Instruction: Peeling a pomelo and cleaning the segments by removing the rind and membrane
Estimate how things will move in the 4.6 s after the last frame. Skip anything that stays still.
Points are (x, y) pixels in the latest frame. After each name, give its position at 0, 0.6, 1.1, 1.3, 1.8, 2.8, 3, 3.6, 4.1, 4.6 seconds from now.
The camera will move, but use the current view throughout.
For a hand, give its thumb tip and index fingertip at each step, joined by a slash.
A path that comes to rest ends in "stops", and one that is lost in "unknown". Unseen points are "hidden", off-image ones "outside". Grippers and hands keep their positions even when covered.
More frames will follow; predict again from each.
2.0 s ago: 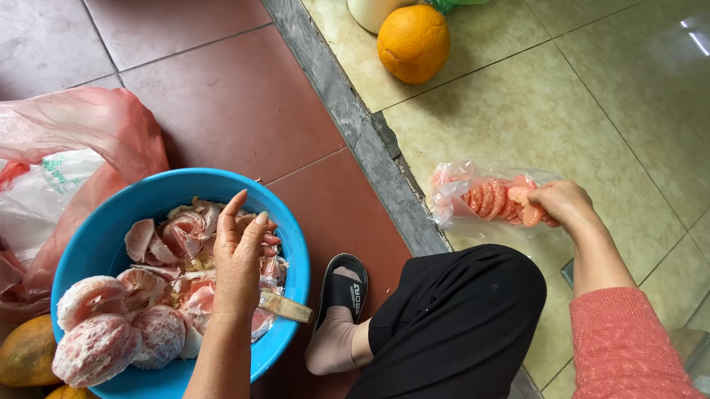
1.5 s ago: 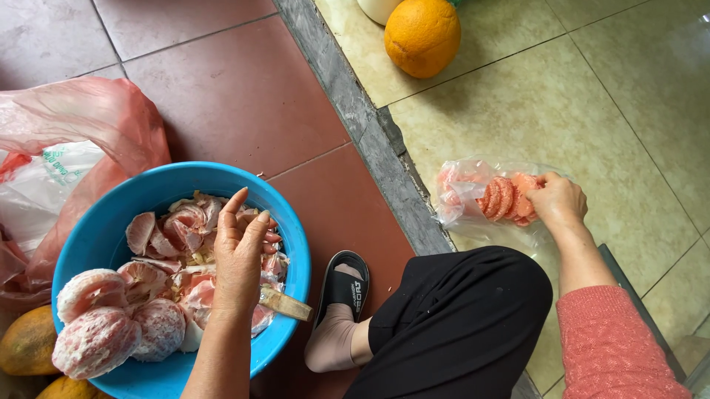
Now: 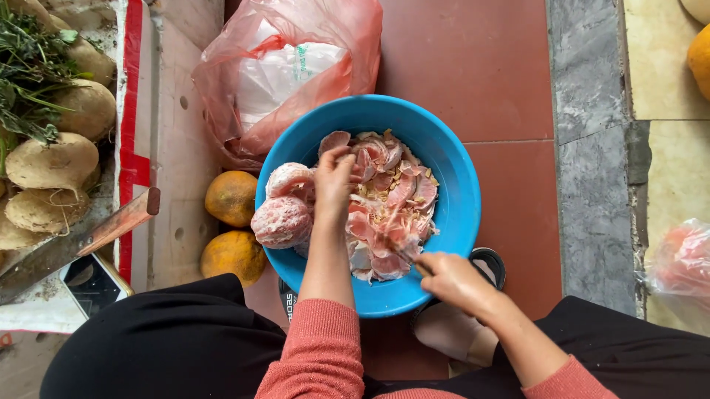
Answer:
small knife with wooden handle: (413, 260) (403, 282) (404, 283) (400, 278) (404, 277) (428, 274) (431, 276) (430, 274) (419, 246) (454, 218)
pomelo segment with membrane and seeds: hidden hidden hidden hidden hidden (394, 200) (400, 202) (404, 202) (427, 217) (425, 226)
left hand: (351, 156)/(346, 148) (412, 198)/(398, 186) (410, 199)/(398, 184) (403, 193)/(391, 184) (395, 195)/(389, 176) (376, 182)/(384, 178) (382, 183)/(390, 182) (385, 183)/(395, 187) (416, 187)/(414, 202) (423, 193)/(416, 208)
right hand: (428, 285)/(412, 262) (417, 310)/(410, 288) (415, 308)/(406, 285) (418, 308)/(403, 279) (416, 301)/(404, 275) (438, 308)/(448, 257) (439, 311)/(447, 259) (438, 309)/(449, 261) (424, 282)/(429, 232) (465, 246)/(458, 212)

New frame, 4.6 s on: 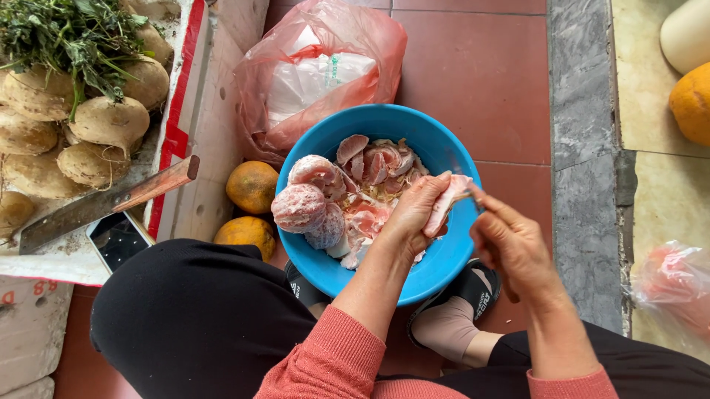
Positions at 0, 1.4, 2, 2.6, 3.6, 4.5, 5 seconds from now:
small knife with wooden handle: (474, 194) (418, 269) stops
pomelo segment with membrane and seeds: (446, 201) (430, 204) (437, 205) (444, 205) (440, 194) (425, 189) (431, 191)
left hand: (448, 171)/(439, 185) (425, 169)/(423, 185) (432, 174)/(431, 189) (437, 175)/(449, 190) (429, 170)/(445, 163) (398, 167)/(422, 161) (433, 168)/(426, 175)
right hand: (484, 215)/(477, 189) (451, 206)/(452, 200) (454, 205)/(451, 194) (464, 193)/(462, 191) (461, 208)/(458, 216) (454, 209)/(456, 196) (456, 197)/(462, 198)

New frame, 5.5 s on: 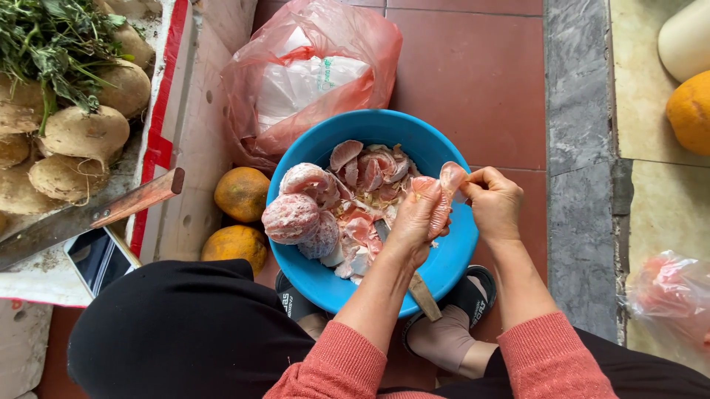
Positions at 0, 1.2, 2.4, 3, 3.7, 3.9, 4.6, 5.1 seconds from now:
pomelo segment with membrane and seeds: (435, 203) (453, 199) (461, 201) (463, 203) (463, 203) (463, 203) (456, 206) (446, 198)
left hand: (435, 182)/(431, 193) (442, 193)/(428, 190) (458, 200)/(448, 190) (455, 198)/(450, 190) (450, 197)/(450, 194) (450, 197)/(451, 190) (462, 197)/(459, 191) (452, 192)/(442, 184)
right hand: (460, 179)/(463, 185) (478, 204)/(490, 178) (500, 192)/(497, 190) (501, 193)/(499, 189) (488, 198)/(490, 192) (487, 199)/(488, 193) (475, 210)/(472, 204) (453, 214)/(457, 207)

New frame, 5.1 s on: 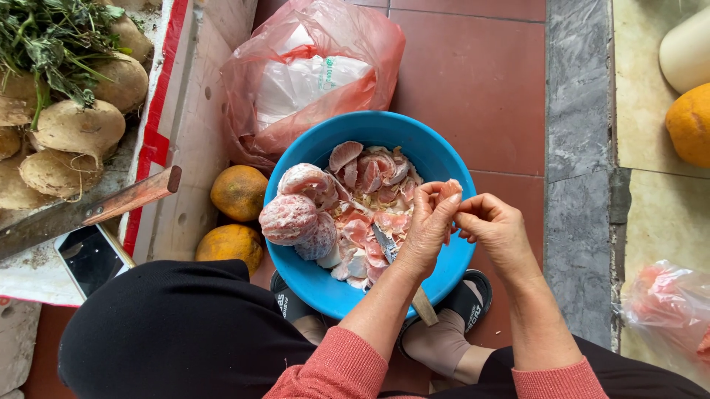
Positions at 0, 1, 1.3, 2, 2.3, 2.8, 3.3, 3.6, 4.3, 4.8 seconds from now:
pomelo segment with membrane and seeds: (448, 201) (446, 205) (448, 209) (453, 204) (455, 204) (451, 206) (434, 199) (432, 199) (433, 206) (441, 208)
left hand: (455, 195)/(445, 187) (451, 192)/(439, 187) (451, 193)/(441, 190) (461, 197)/(452, 189) (460, 195)/(462, 191) (444, 189)/(452, 183) (428, 179)/(424, 171) (411, 178)/(418, 176) (417, 178)/(415, 192) (435, 181)/(431, 192)
right hand: (455, 217)/(459, 210) (453, 227)/(454, 210) (460, 229)/(454, 213) (468, 202)/(467, 199) (472, 202)/(468, 198) (474, 212)/(468, 207) (435, 229)/(440, 225) (446, 228)/(449, 223) (452, 224)/(456, 222) (469, 174)/(471, 172)

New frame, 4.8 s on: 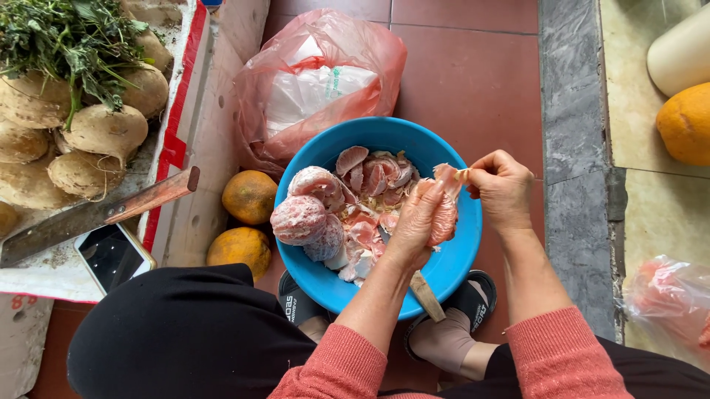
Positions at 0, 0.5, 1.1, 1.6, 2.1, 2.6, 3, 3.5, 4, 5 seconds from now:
pomelo segment with membrane and seeds: (443, 208) (428, 207) (427, 208) (422, 201) (406, 192) (425, 191) (427, 196) (427, 198) (425, 191) (430, 186)
left hand: (437, 181)/(433, 193) (418, 179)/(423, 183) (415, 178)/(434, 184) (406, 171)/(432, 174) (370, 167)/(406, 157) (426, 180)/(417, 164) (421, 181)/(417, 169) (422, 181)/(424, 175) (423, 176)/(415, 163) (417, 180)/(415, 161)
right hand: (469, 175)/(471, 173) (462, 183)/(462, 181) (441, 175)/(438, 164) (446, 183)/(448, 190) (435, 225)/(442, 223) (431, 187)/(437, 184) (437, 193)/(442, 186) (446, 198)/(451, 192) (436, 196)/(439, 192) (438, 196)/(439, 194)

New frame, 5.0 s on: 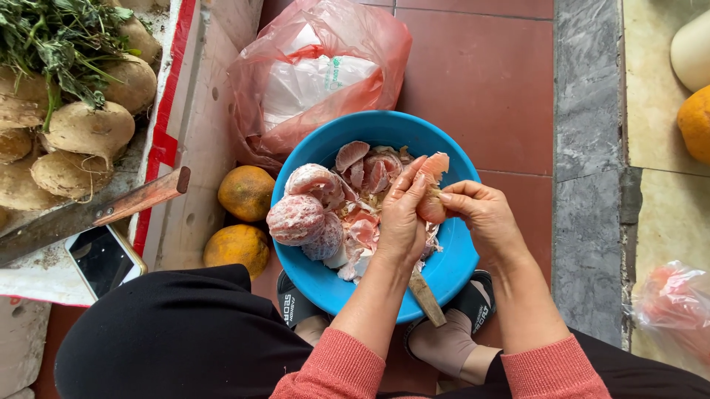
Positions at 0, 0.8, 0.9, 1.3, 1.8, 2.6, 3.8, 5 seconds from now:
small knife with wooden handle: (416, 279) (416, 279) (416, 279) (416, 279) (416, 279) (416, 279) (411, 276) (436, 256)
pomelo segment with membrane and seeds: (433, 186) (439, 179) (438, 178) (440, 179) (437, 185) (435, 179) (426, 192) (411, 189)
left hand: (420, 179)/(418, 159) (438, 181)/(432, 156) (435, 181)/(427, 155) (426, 178)/(424, 154) (425, 178)/(429, 153) (422, 175)/(423, 152) (415, 167)/(416, 148) (389, 162)/(414, 159)
right hand: (442, 197)/(442, 195) (432, 203)/(442, 206) (448, 199)/(450, 201) (442, 211)/(445, 206) (444, 212)/(448, 208) (453, 205)/(456, 199) (403, 278)/(410, 252) (444, 289)/(460, 236)

